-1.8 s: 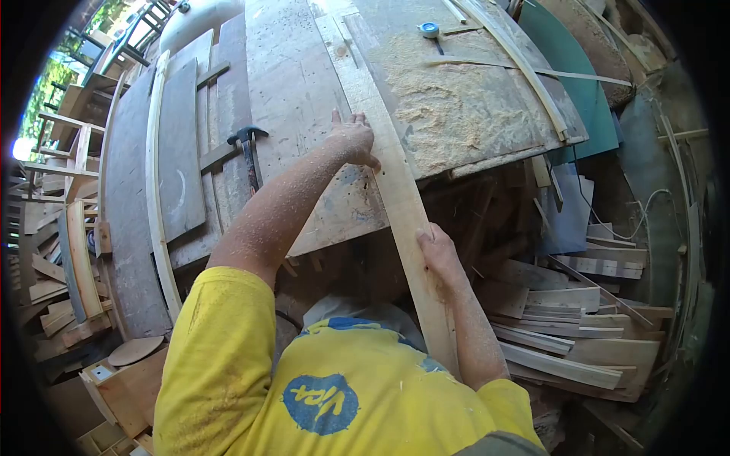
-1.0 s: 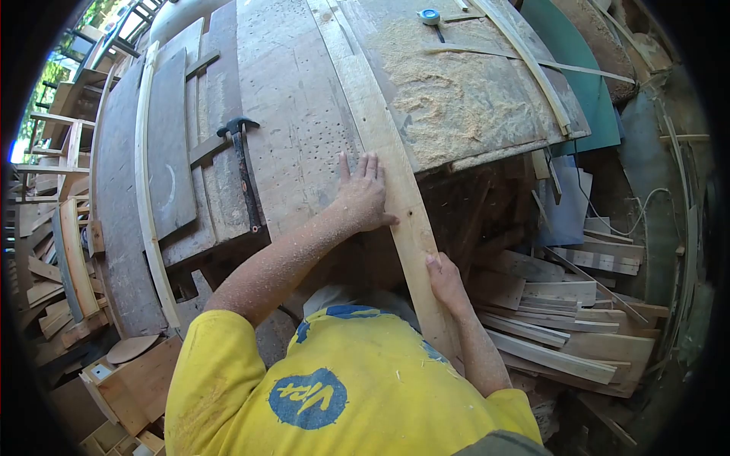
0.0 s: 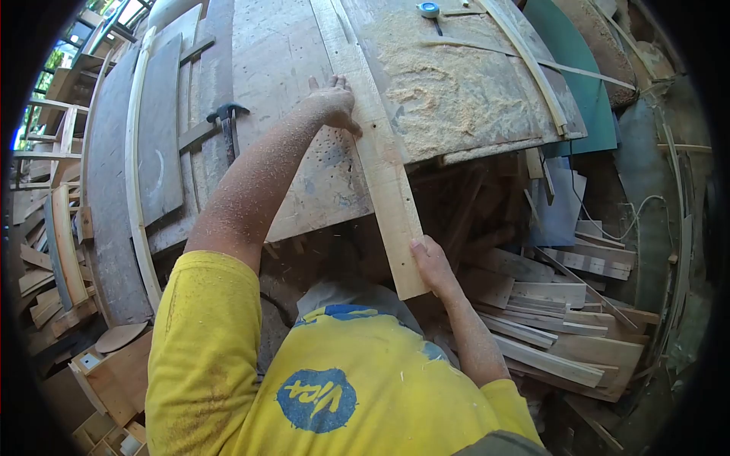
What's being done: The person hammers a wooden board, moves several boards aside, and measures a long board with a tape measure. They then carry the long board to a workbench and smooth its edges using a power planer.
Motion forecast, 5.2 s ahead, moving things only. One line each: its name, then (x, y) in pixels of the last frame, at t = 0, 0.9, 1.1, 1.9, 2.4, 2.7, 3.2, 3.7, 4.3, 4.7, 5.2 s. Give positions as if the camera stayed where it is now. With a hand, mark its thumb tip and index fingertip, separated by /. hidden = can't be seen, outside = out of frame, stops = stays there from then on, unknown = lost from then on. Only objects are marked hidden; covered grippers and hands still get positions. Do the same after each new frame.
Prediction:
long pale wooden board: (367, 103) (348, 64) (348, 66) (330, 43) (324, 30) (323, 23) (320, 14) outside outside outside (124, 43)
left hand: (354, 136)/(342, 82) (385, 224)/(373, 170) (384, 219)/(372, 165) (361, 145)/(348, 100) (350, 109)/(338, 68) (341, 86)/(331, 46) (332, 58)/(326, 24) (323, 27)/(316, 0) outside outside (112, 109)/(120, 106)
right hand: (413, 241)/(412, 247) (393, 182)/(406, 170) (412, 218)/(407, 175) (392, 146)/(382, 107) (405, 101)/(408, 69) (416, 96)/(420, 74) stops

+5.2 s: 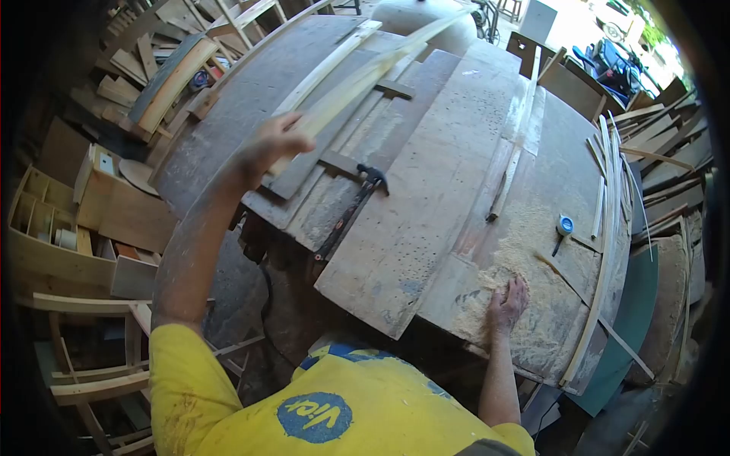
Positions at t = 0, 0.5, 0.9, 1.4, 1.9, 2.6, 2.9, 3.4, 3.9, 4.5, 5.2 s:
long pale wooden board: (359, 82) (257, 125) (277, 126) (313, 137) (362, 185) (357, 203) (347, 219) (287, 215) (336, 346) (368, 384) (203, 252)
long pale wooden plank: (319, 72) (271, 120) (276, 110) (286, 113) (304, 158) (310, 181) (328, 189) (332, 189) (335, 286) (295, 243) (248, 188)
left hand: (312, 144)/(316, 125) (205, 227)/(199, 199) (221, 226)/(215, 204) (258, 252)/(250, 232) (328, 320)/(304, 292) (342, 325)/(315, 297) (349, 334)/(353, 316) (286, 278)/(305, 285) (321, 247)/(347, 254) (256, 319)/(294, 269) (175, 244)/(210, 209)
right hand: (498, 293)/(512, 281) (492, 309)/(504, 300) (454, 392)/(467, 392) (506, 397)/(506, 398) (510, 374)/(507, 371) (466, 377)/(461, 377) (390, 368)/(389, 354) (288, 379)/(321, 345) (340, 453)/(368, 440) (406, 419)/(427, 410) outside

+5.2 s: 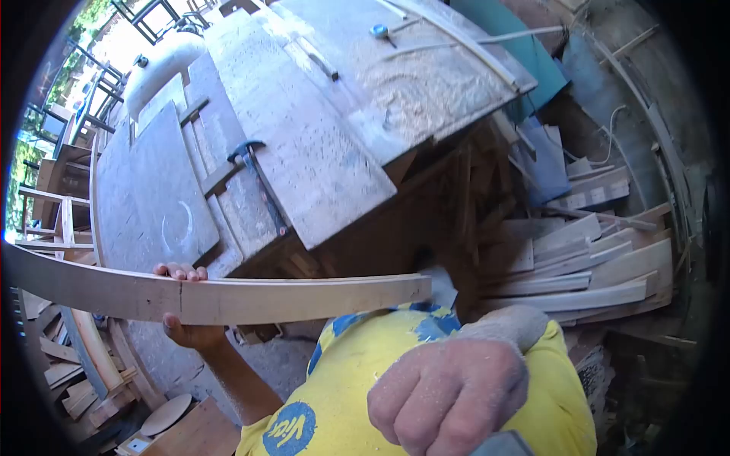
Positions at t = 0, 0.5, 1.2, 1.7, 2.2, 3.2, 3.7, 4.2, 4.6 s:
long pale wooden board: (194, 302) (215, 237) (291, 214) (434, 285) (550, 381) (541, 314) (570, 353) (596, 378) (634, 329)
long pale wooden plank: (194, 283) (222, 215) (295, 193) (448, 271) (553, 367) (535, 308) (566, 344) (598, 371) (630, 333)
blue tape measure: (380, 32) (380, 32) (472, 79) (487, 333) (516, 395) (483, 367) (514, 385) (545, 406) (553, 392)
left hand: (166, 320)/(161, 265) (177, 253)/(166, 219) (174, 195)/(190, 137) (358, 120)/(383, 104) (592, 355)/(596, 295) (563, 305)/(552, 275) (596, 348)/(594, 312) (623, 371)/(630, 340) (658, 330)/(655, 324)
right hand: (508, 451)/outside (394, 45)/(394, 41) (482, 79)/(463, 77) (484, 342)/(476, 320) (510, 401)/(511, 385) (481, 372)/(475, 362) (510, 390)/(507, 379) (542, 410)/(543, 400) (551, 393)/(553, 388)

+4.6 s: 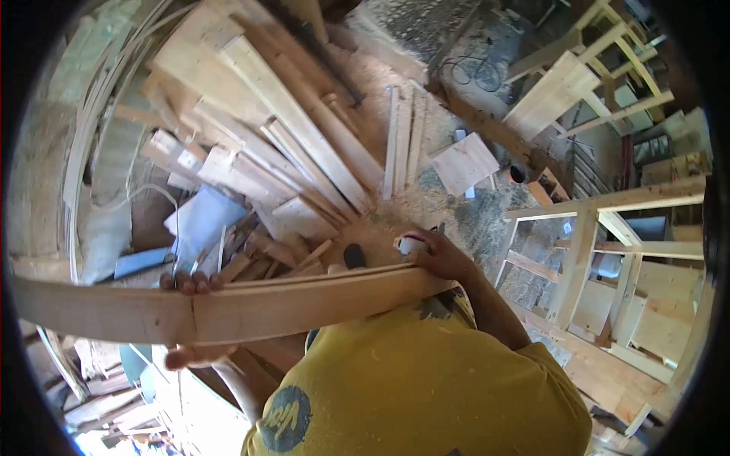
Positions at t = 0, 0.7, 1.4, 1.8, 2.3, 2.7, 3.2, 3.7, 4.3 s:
long pale wooden board: (217, 317) (241, 278) (175, 237) (153, 221) (332, 29) (516, 83) (568, 241) (587, 303) (577, 230)
long pale wooden plank: (228, 286) (243, 298) (161, 260) (146, 240) (342, 116) (507, 72) (566, 229) (586, 290) (576, 221)
blue tape measure: (411, 245) (475, 214) hidden hidden hidden hidden hidden hidden hidden
stack of short wide boards: (291, 120) (291, 120) (291, 120) (291, 120) (291, 120) (291, 120) (291, 120) (277, 123) (285, 85)
left hand: (171, 363)/(164, 276) (198, 292)/(201, 267) (203, 236)/(194, 229) (203, 223)/(191, 219) (361, 145)/(345, 118) (386, 135)/(376, 111) (254, 86)/(247, 94) (257, 115)/(256, 105) (279, 58)/(283, 73)
right hand: (412, 257)/(405, 236) (477, 205)/(468, 206) (438, 268)/(440, 261) (439, 261)/(440, 254) (424, 129)/(414, 96) (518, 109)/(500, 94) (611, 240)/(604, 232) (573, 302)/(569, 304) (562, 235)/(550, 229)

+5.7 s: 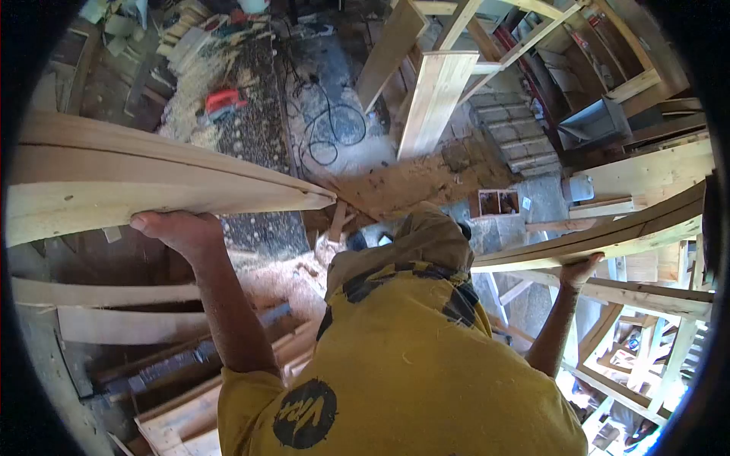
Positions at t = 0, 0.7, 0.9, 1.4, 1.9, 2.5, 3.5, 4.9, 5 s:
long pale wooden board: (593, 244) (551, 169) (519, 161) (498, 155) (463, 141) (432, 136) (427, 87) (417, 46) (414, 53)
long pale wooden plank: (591, 231) (552, 161) (523, 160) (504, 162) (471, 154) (440, 149) (438, 100) (421, 56) (422, 61)
stack of short wide boards: (160, 182) (272, 85) (303, 73) (337, 24) (383, 22) (415, 46) (435, 55) stops
left hand: (133, 209)/(140, 184) (278, 67)/(235, 65) (304, 58)/(279, 54) (339, 34)/(335, 32) (376, 17)/(377, 20) (407, 34)/(412, 39) (404, 44)/(405, 46) (404, 45)/(403, 43) (393, 51)/(390, 51)
right hand: (602, 257)/(592, 235) (556, 166)/(545, 147) (524, 151)/(510, 138) (495, 137)/(493, 133) (456, 120)/(457, 123) (428, 118)/(435, 121) (419, 65)/(421, 69) (372, 125)/(369, 131) (375, 122)/(372, 128)

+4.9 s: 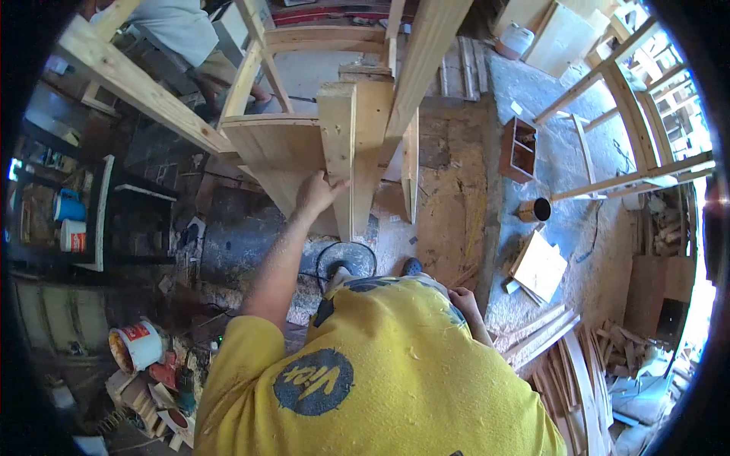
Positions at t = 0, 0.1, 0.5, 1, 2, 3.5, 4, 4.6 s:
left hand: (349, 186)/(331, 179) (340, 204)/(327, 203) (316, 339)/(315, 340) (316, 355)/(320, 357) (354, 336)/(360, 330) outside outside (359, 155)/(328, 123)
right hand: (449, 291)/(449, 293) (449, 287)/(449, 290) (458, 272)/(457, 274) (383, 244)/(382, 240) (213, 388)/(208, 391) (344, 426)/(347, 427) (363, 411)/(365, 409) (378, 413)/(380, 411)

